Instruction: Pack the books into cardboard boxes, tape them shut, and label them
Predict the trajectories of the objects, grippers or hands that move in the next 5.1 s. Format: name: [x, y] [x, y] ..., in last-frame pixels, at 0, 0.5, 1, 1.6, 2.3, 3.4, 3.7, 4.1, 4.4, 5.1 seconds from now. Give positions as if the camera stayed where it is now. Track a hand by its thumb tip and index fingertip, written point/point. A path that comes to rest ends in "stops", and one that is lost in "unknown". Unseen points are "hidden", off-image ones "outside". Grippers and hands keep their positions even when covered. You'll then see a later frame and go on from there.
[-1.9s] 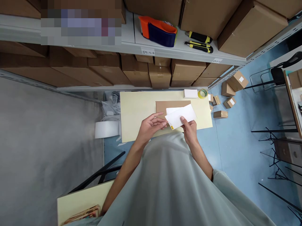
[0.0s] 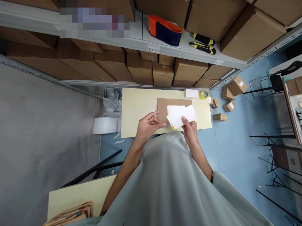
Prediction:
white label with yellow mark: [182, 117] [181, 116] [179, 114] [179, 115] [180, 116] [187, 114] [187, 116] [191, 117] [191, 118] [182, 128]
left hand: [167, 123]/[161, 112] [160, 119]/[156, 113] [152, 114]/[148, 106] [154, 115]/[152, 106] [151, 114]/[151, 105] [177, 127]/[175, 125] [179, 129]/[175, 128] [178, 129]/[176, 130] [180, 130]/[177, 131] [181, 127]/[178, 128]
right hand: [183, 117]/[182, 114] [182, 115]/[182, 113] [180, 113]/[180, 112] [180, 114]/[180, 113] [181, 115]/[180, 114] [188, 113]/[186, 111] [181, 120]/[179, 117] [184, 120]/[181, 119] [185, 122]/[183, 120] [186, 126]/[186, 125]

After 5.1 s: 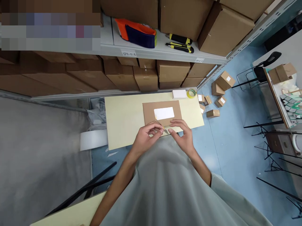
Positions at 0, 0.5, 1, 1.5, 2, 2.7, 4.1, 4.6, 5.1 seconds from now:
white label with yellow mark: [166, 131] [166, 130] [160, 127] [157, 126] [157, 124] [159, 120] [161, 119] [161, 121] [165, 120]
label backing paper: hidden hidden [153, 128] [150, 127] [150, 125] [146, 121] [79, 104] hidden hidden
left hand: [165, 130]/[163, 131] [166, 133]/[165, 134] [149, 130]/[148, 134] [147, 126]/[144, 126] [147, 125]/[147, 124] [141, 122]/[141, 122] [99, 100]/[94, 99] [161, 123]/[161, 122] [158, 117]/[158, 120]
right hand: [169, 128]/[169, 127] [168, 128]/[167, 130] [166, 125]/[166, 128] [162, 126]/[163, 129] [162, 124]/[163, 126] [166, 120]/[166, 123] [167, 117]/[167, 121] [171, 117]/[172, 122] [173, 120]/[175, 121]

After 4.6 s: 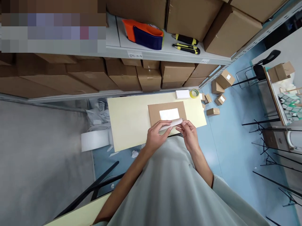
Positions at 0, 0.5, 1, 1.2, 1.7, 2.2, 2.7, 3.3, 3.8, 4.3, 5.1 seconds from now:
white label with yellow mark: [172, 124] [175, 122] [182, 115] [185, 114] [184, 112] [182, 102] [185, 108] [190, 115] [179, 115] [177, 114] [172, 112]
left hand: [173, 127]/[172, 125] [169, 121]/[167, 123] [175, 114]/[172, 117] [178, 114]/[174, 117] [177, 114]/[174, 116] [172, 126]/[168, 131] [168, 122]/[164, 126] [166, 114]/[161, 112] [174, 116]/[172, 119] [172, 116]/[170, 119] [166, 115]/[167, 116]
right hand: [182, 121]/[182, 125] [182, 122]/[184, 124] [185, 116]/[186, 119] [188, 114]/[189, 116] [187, 111]/[188, 113] [184, 102]/[184, 103] [188, 107]/[188, 109] [192, 116]/[192, 117] [183, 113]/[183, 114] [180, 112]/[181, 114] [176, 109]/[175, 111]

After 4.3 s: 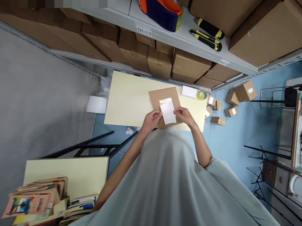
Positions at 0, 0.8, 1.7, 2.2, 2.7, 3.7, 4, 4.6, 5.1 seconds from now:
left hand: [163, 113]/[161, 115] [160, 109]/[162, 110] [162, 108]/[160, 109] [167, 126]/[169, 116] [165, 128]/[167, 118] [165, 114]/[165, 104] [165, 110]/[166, 101] [167, 106]/[165, 99] [167, 107]/[165, 99]
right hand: [173, 112]/[174, 113] [173, 106]/[172, 108] [174, 106]/[174, 104] [173, 122]/[171, 113] [172, 123]/[171, 114] [168, 111]/[166, 103] [168, 107]/[163, 100] [169, 105]/[167, 97] [169, 105]/[167, 98]

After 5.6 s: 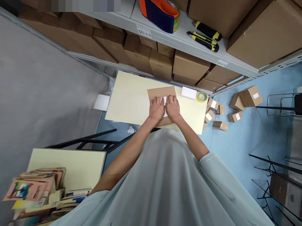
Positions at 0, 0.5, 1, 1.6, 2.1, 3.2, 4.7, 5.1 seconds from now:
left hand: [164, 105]/[163, 98] [162, 126]/[164, 117] [165, 119]/[165, 112] [163, 109]/[163, 100] [163, 111]/[164, 101] [163, 110]/[161, 99] [162, 126]/[164, 119] [165, 110]/[162, 101]
right hand: [166, 103]/[167, 96] [175, 120]/[170, 114] [169, 118]/[167, 111] [168, 108]/[168, 98] [166, 107]/[169, 100] [166, 107]/[168, 98] [171, 123]/[169, 118] [166, 108]/[168, 99]

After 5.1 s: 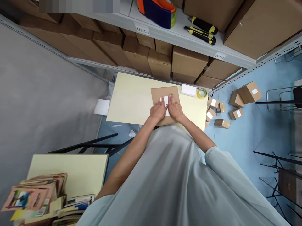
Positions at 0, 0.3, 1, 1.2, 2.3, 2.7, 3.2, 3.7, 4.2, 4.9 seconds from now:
brown cardboard box: [166, 105] [166, 105] [166, 105] [163, 106] [163, 100] stops
white label with yellow mark: [167, 105] [167, 105] [166, 105] [164, 92] hidden hidden hidden hidden hidden hidden
left hand: [166, 107]/[162, 98] [166, 110]/[165, 101] [161, 123]/[157, 116] [151, 111]/[149, 105] [165, 111]/[163, 98] [164, 113]/[160, 99] [162, 115]/[160, 102] [161, 114]/[157, 99] [159, 113]/[153, 98] [156, 114]/[147, 98]
right hand: [167, 104]/[168, 96] [169, 108]/[167, 100] [177, 122]/[178, 110] [178, 109]/[179, 101] [167, 110]/[165, 99] [169, 110]/[170, 96] [167, 114]/[166, 103] [166, 109]/[165, 98] [171, 108]/[175, 96] [174, 111]/[178, 97]

